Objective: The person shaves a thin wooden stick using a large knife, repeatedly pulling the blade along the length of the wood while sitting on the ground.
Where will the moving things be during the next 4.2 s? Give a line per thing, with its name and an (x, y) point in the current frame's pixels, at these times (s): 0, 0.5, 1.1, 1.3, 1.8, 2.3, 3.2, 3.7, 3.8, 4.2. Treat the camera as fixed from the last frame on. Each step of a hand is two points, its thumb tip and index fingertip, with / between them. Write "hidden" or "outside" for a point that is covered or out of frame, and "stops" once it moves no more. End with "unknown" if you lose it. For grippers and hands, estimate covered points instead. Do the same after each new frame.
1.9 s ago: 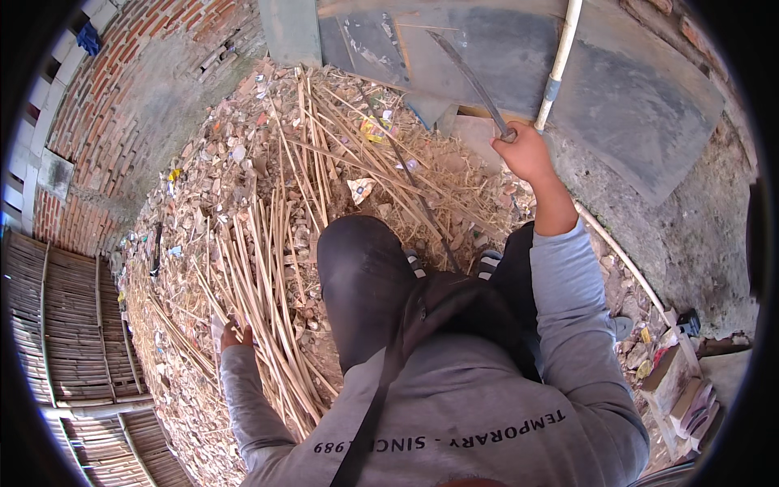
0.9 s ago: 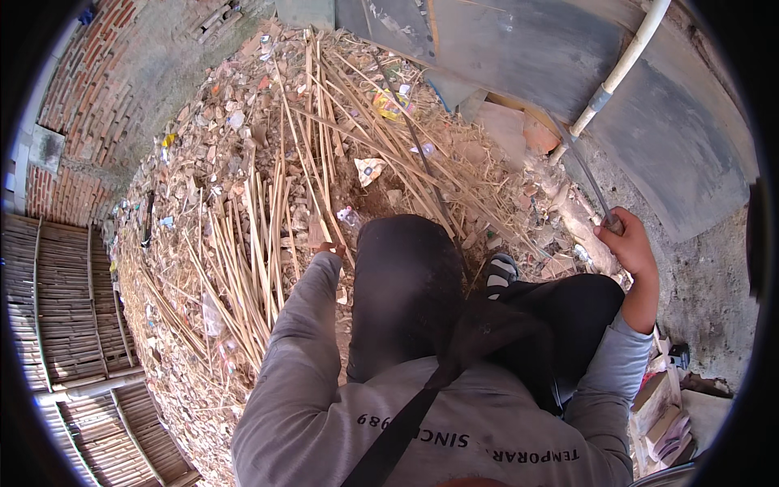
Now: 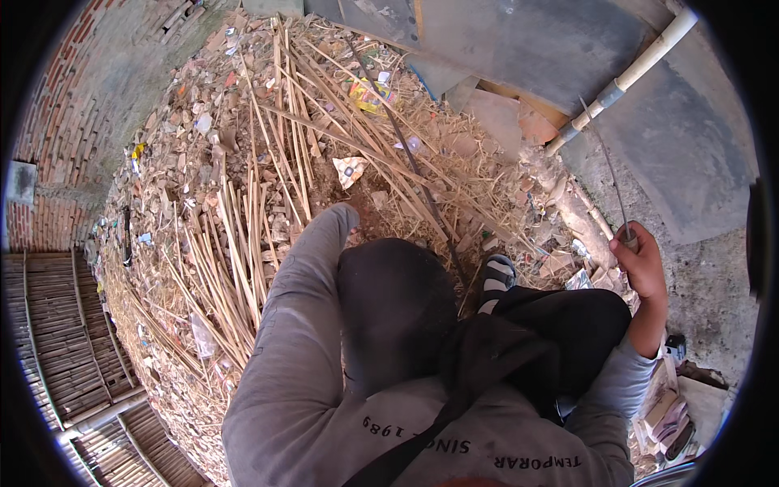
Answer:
large knife: (612, 174) (611, 194) (618, 208) (618, 214) (618, 216) (614, 208) (614, 222) (613, 224) (613, 223) (607, 216)
thin bamboo stick with one dark side: (413, 162) (413, 162) (413, 162) (404, 138) (401, 142) (387, 147) hidden hidden hidden hidden
left hand: (365, 215)/(354, 213) (430, 190)/(422, 196) (428, 188)/(428, 181) (426, 185)/(423, 181) (428, 185)/(422, 186) (404, 208)/(397, 202) (398, 206)/(395, 203) (401, 219)/(394, 218) (403, 221)/(395, 217) (411, 191)/(406, 191)
right hand: (613, 244)/(619, 244) (615, 263)/(620, 262) (621, 275)/(625, 273) (620, 278)/(624, 275) stops

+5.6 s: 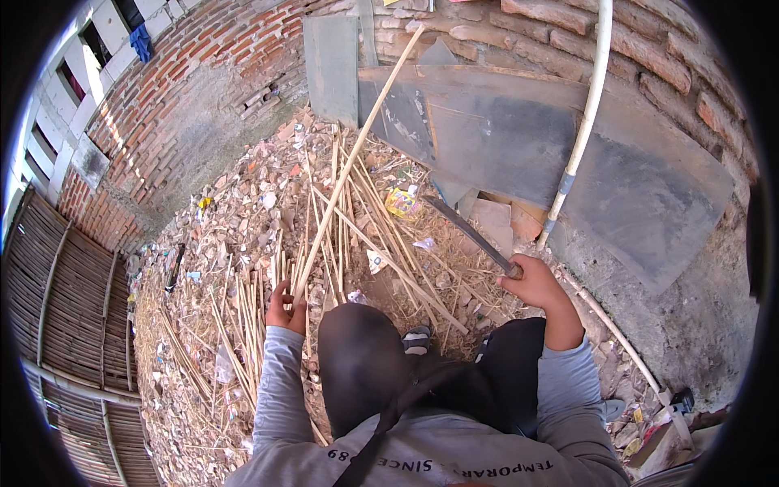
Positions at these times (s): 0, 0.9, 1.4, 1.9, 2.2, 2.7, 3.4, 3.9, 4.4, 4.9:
large knife: (472, 234) (382, 278) (393, 292) (392, 303) (383, 307) (386, 298) (414, 255) (401, 268) (403, 256) (396, 264)
thin bamboo stick with one dark side: (358, 152) (372, 282) (369, 295) (389, 310) (405, 298) (393, 315) (388, 305) (387, 303) (379, 307) (376, 306)
left hand: (302, 301)/(285, 282) (326, 389)/(326, 394) (327, 369)/(320, 368) (334, 374)/(331, 376) (342, 363)/(338, 370) (339, 361)/(338, 367) (339, 357)/(339, 369) (338, 356)/(338, 370) stops
right hand: (502, 282)/(511, 271) (439, 300)/(442, 287) (450, 308)/(449, 295) (451, 315)/(447, 304) (443, 314)/(440, 302) (445, 310)/(445, 300) (453, 288)/(454, 277) (449, 289)/(455, 276) (453, 287)/(450, 276) (446, 293)/(445, 285)

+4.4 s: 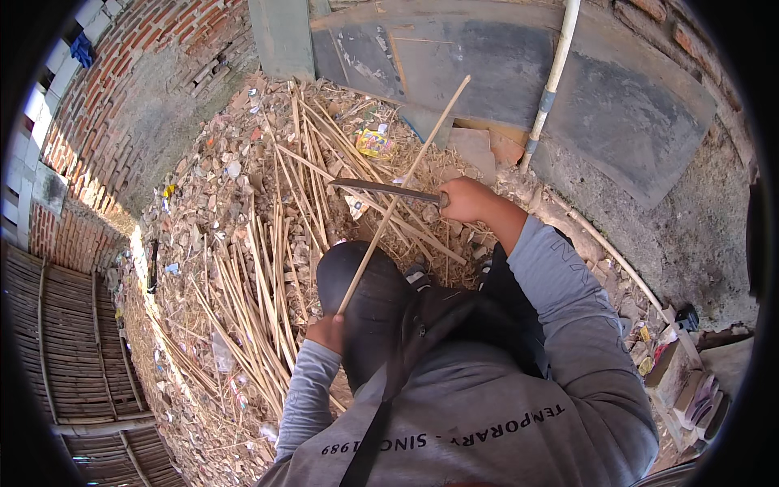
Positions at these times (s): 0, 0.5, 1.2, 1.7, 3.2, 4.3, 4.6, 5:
large knife: (388, 189) (382, 198) (371, 229) (372, 222) (385, 174) (375, 220) (374, 213) (372, 225)
left hand: (339, 315)/(337, 326) (341, 316)/(337, 329) (340, 319)/(337, 324) (340, 318)/(336, 326) (332, 312)/(336, 327) (334, 325)/(328, 328) (332, 332)/(326, 334) (335, 334)/(328, 335)
right hand: (447, 212)/(441, 202) (441, 220)/(438, 212) (437, 232)/(433, 224) (437, 230)/(436, 219) (433, 210)/(431, 199) (438, 225)/(434, 216) stops

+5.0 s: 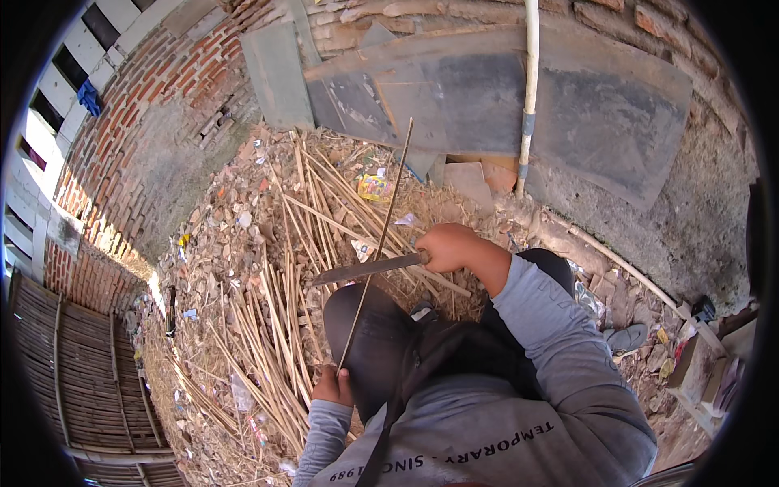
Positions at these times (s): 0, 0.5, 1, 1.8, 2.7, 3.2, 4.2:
large knife: (371, 268) (374, 268) (378, 275) (376, 269) (372, 242) (378, 248) (372, 268)
thin bamboo stick with one dark side: (363, 298) (369, 300) (380, 305) (375, 304) (371, 299) (375, 300) (381, 291)
left hand: (344, 371)/(338, 372) (343, 373)/(342, 375) (343, 366)/(340, 374) (345, 363)/(339, 373) (344, 356)/(343, 367) (348, 358)/(344, 368) (352, 356)/(346, 371)

